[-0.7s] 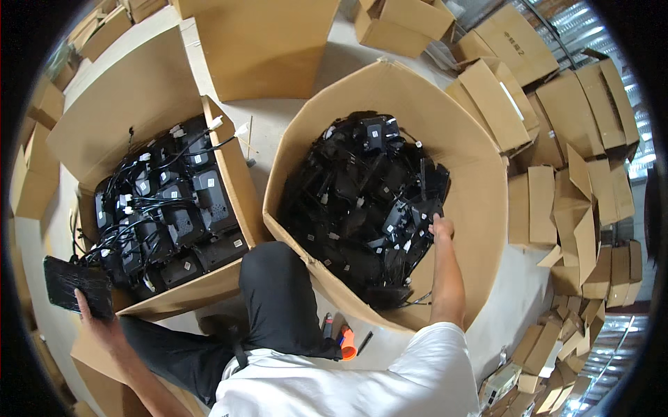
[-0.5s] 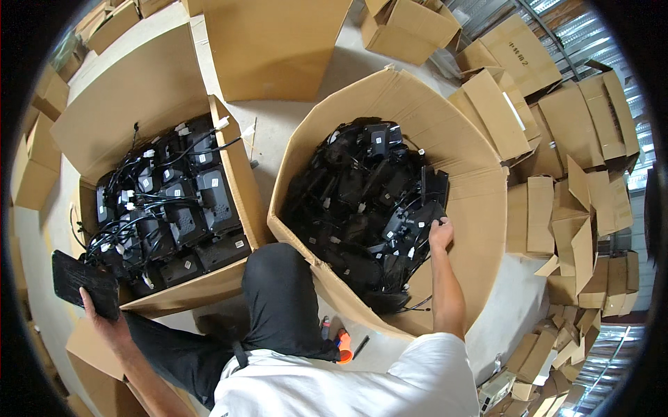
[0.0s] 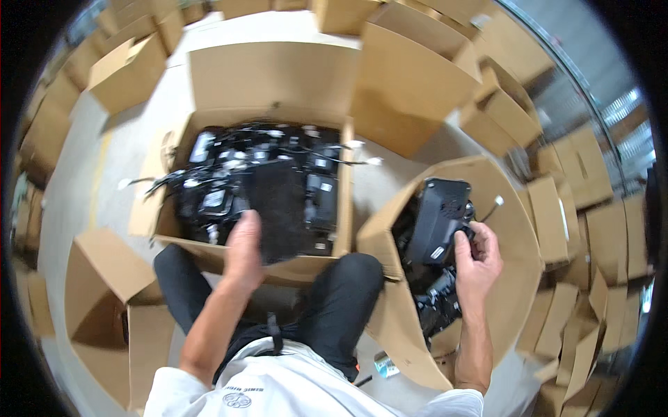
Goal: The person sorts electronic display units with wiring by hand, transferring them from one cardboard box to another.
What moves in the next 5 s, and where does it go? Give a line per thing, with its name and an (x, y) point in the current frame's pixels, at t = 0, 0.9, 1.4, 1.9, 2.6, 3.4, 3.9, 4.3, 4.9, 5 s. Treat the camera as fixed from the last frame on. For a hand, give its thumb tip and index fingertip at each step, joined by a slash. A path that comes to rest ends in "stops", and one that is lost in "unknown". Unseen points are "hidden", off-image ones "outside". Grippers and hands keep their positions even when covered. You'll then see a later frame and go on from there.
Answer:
black display unit with cable: (277, 208) (260, 201) (249, 196) hidden hidden hidden hidden hidden hidden hidden
black display unit with cable: (439, 220) (251, 218) (263, 227) (243, 197) (245, 225) (227, 223) (232, 225) stops
left hand: (249, 208)/(269, 206) (226, 230)/(258, 220) (230, 245)/(231, 204) (199, 225)/(206, 181) (176, 215)/(171, 226) (190, 178)/(192, 156) (187, 193)/(193, 170) (201, 209)/(199, 191) (231, 225)/(229, 209) (231, 229)/(230, 212)
right hand: (459, 238)/(469, 227) (267, 263)/(251, 245) (293, 226)/(293, 212) (256, 217)/(279, 183) (250, 222)/(260, 225) (243, 227)/(256, 214) (330, 146)/(346, 125) (337, 204)/(351, 195) (395, 282)/(410, 287) (394, 279)/(411, 283)

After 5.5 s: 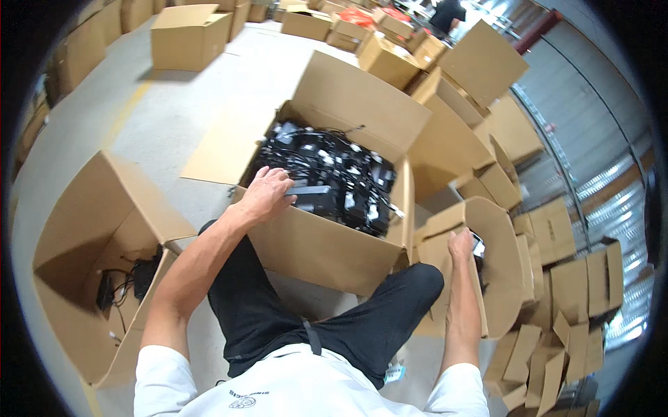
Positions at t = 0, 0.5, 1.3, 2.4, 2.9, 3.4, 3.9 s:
left hand: (290, 197)/(289, 185) (198, 184)/(205, 195) (283, 212)/(284, 171) (227, 197)/(221, 196) (245, 217)/(250, 199) (268, 209)/(266, 203) (206, 198)/(211, 178)
right hand: (449, 232)/(459, 232) (407, 247)/(396, 253) (397, 223)/(398, 198) (391, 245)/(383, 231) stops

